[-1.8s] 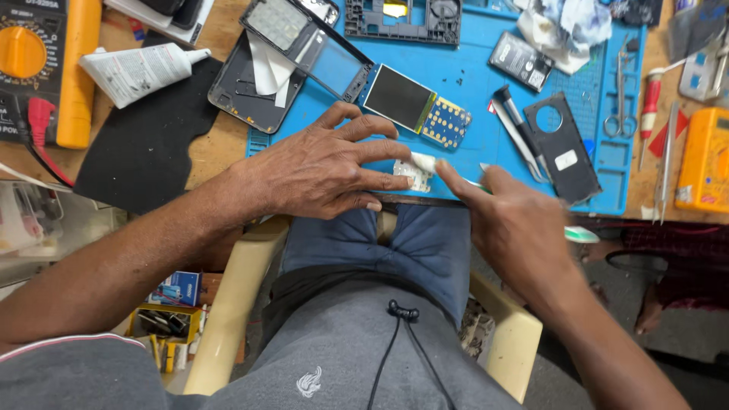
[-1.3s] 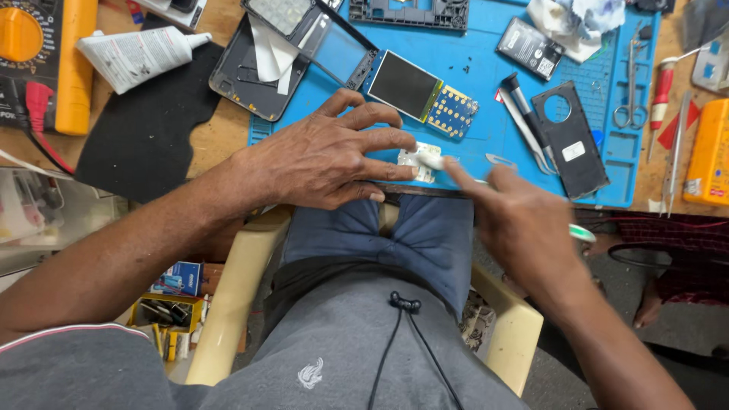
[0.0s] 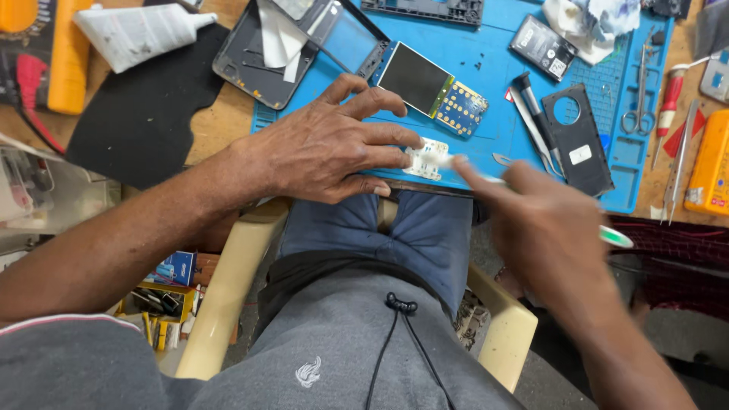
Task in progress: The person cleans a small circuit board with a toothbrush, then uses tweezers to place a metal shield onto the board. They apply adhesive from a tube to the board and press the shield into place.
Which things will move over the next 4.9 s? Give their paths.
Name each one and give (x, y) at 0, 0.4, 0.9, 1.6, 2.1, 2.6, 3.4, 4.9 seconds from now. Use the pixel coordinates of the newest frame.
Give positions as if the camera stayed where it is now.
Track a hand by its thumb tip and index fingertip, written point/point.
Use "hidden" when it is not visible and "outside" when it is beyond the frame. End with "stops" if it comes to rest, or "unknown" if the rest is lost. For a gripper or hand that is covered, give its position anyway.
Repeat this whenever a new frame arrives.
green and white toothbrush: (526, 198) (542, 218) (525, 208) (715, 128) (673, 136) stops
white keypad shield sheet: (425, 158) (427, 156) (429, 152) (444, 155) (438, 147) (427, 152) stops
small scalpel blade: (503, 159) (503, 159) (503, 159) (503, 159) (503, 159) (502, 162) (499, 167) (446, 167)
left hand: (384, 197)/(403, 162) (384, 196)/(401, 165) (384, 197)/(402, 162) (410, 199)/(433, 157) (401, 187)/(415, 159) (398, 193)/(415, 162) (397, 172)/(433, 160) (398, 188)/(426, 159)
right hand: (504, 202)/(460, 176) (502, 213)/(463, 178) (509, 208)/(466, 176) (705, 160)/outside (541, 181)/(529, 155) (528, 163)/(516, 139) (495, 181)/(510, 161) (452, 172)/(454, 162)

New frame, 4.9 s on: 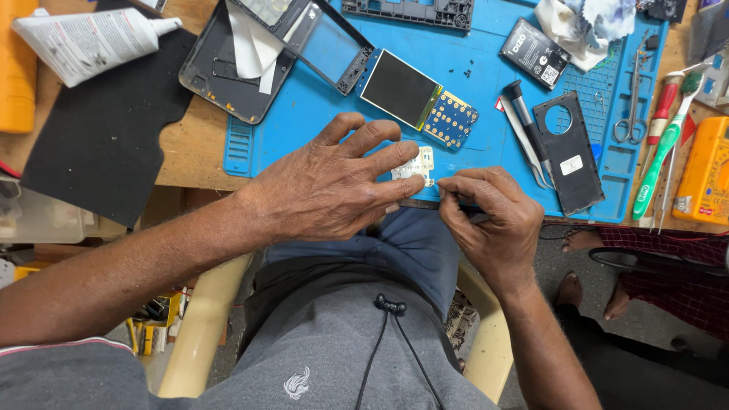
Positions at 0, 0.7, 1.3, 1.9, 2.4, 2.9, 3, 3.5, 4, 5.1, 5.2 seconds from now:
small scalpel blade: (437, 184) (433, 183) (434, 182) (434, 176) (435, 170) (436, 168) (436, 168) (437, 166) (436, 166) hidden hidden
left hand: (387, 209)/(417, 178) (390, 211)/(418, 180) (391, 213)/(417, 179) (388, 216)/(419, 183) (387, 217)/(419, 181) (379, 218)/(410, 186) (378, 219)/(406, 189) (375, 224)/(403, 195) (380, 224)/(403, 195) (379, 222)/(402, 193) (379, 222)/(406, 188)
right hand: (443, 190)/(445, 181) (441, 191)/(443, 182) (441, 189)/(443, 180) (447, 179)/(449, 170) (443, 179)/(445, 168) (453, 169)/(453, 163) (454, 170)/(455, 162) (443, 172)/(446, 166) (438, 175)/(446, 169) (447, 168)/(453, 161) (463, 167)/(468, 155)

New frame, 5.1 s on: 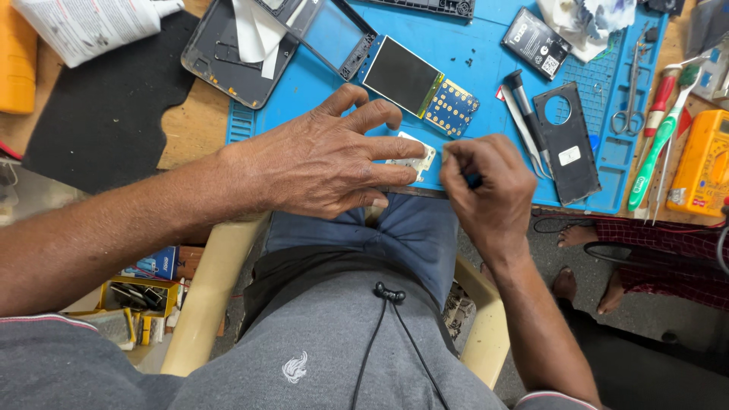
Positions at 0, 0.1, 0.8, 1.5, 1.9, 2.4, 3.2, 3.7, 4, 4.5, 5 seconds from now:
white keypad shield sheet: (411, 156) (413, 157) (433, 160) (447, 171) (448, 176) (432, 207) (459, 112) (450, 109) stops
left hand: (380, 209)/(403, 181) (380, 210)/(407, 176) (391, 226)/(426, 184) (430, 172)/(421, 190) (424, 165)/(410, 177) (430, 197)/(426, 193) (412, 139)/(413, 123) (397, 138)/(410, 126) (396, 140)/(412, 123) (393, 141)/(420, 118) (392, 142)/(426, 119)
right hand: (448, 158)/(454, 151) (463, 156)/(469, 144) (461, 174)/(456, 166) (483, 190)/(497, 170) (475, 175)/(471, 174) (466, 212)/(469, 208) (488, 98)/(485, 109) (473, 94)/(475, 103) stops

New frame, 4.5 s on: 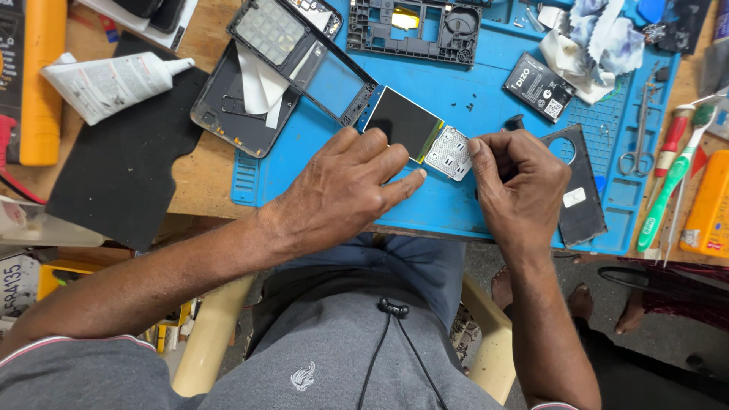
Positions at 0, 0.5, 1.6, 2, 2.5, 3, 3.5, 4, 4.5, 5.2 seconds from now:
left hand: (393, 190)/(420, 168) (392, 190)/(426, 168) (393, 189)/(426, 164) (395, 188)/(424, 161) (411, 210)/(430, 163) (411, 209)/(433, 163) (412, 205)/(429, 164) stops

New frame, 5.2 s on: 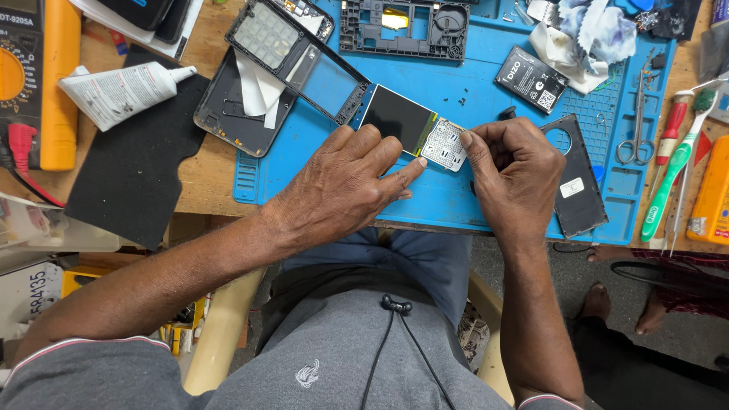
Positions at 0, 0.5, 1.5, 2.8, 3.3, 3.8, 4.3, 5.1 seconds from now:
left hand: (404, 198)/(422, 162) (405, 196)/(426, 157) (411, 173)/(445, 126) (412, 170)/(437, 129) (413, 173)/(439, 151) (415, 173)/(443, 152) (416, 170)/(441, 150) (416, 166)/(440, 150)

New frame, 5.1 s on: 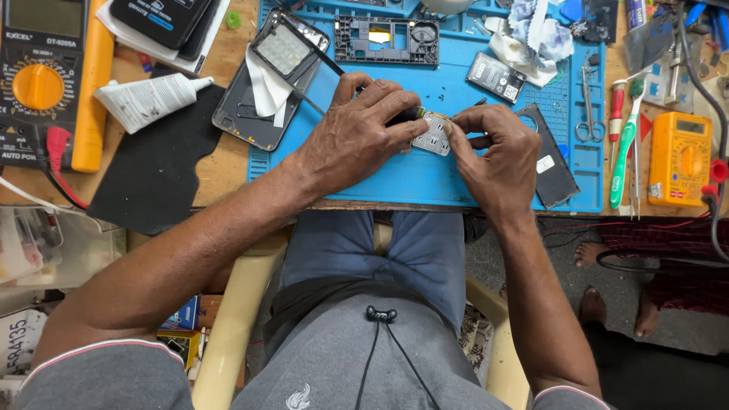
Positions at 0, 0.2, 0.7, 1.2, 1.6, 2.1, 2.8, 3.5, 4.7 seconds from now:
right hand: (450, 122)/(455, 123) (448, 129)/(459, 117) (435, 159)/(458, 106) (446, 153)/(458, 146) (450, 146)/(458, 144) (450, 144)/(457, 143) (444, 135)/(458, 108) (427, 143)/(446, 106) (414, 177)/(432, 127)

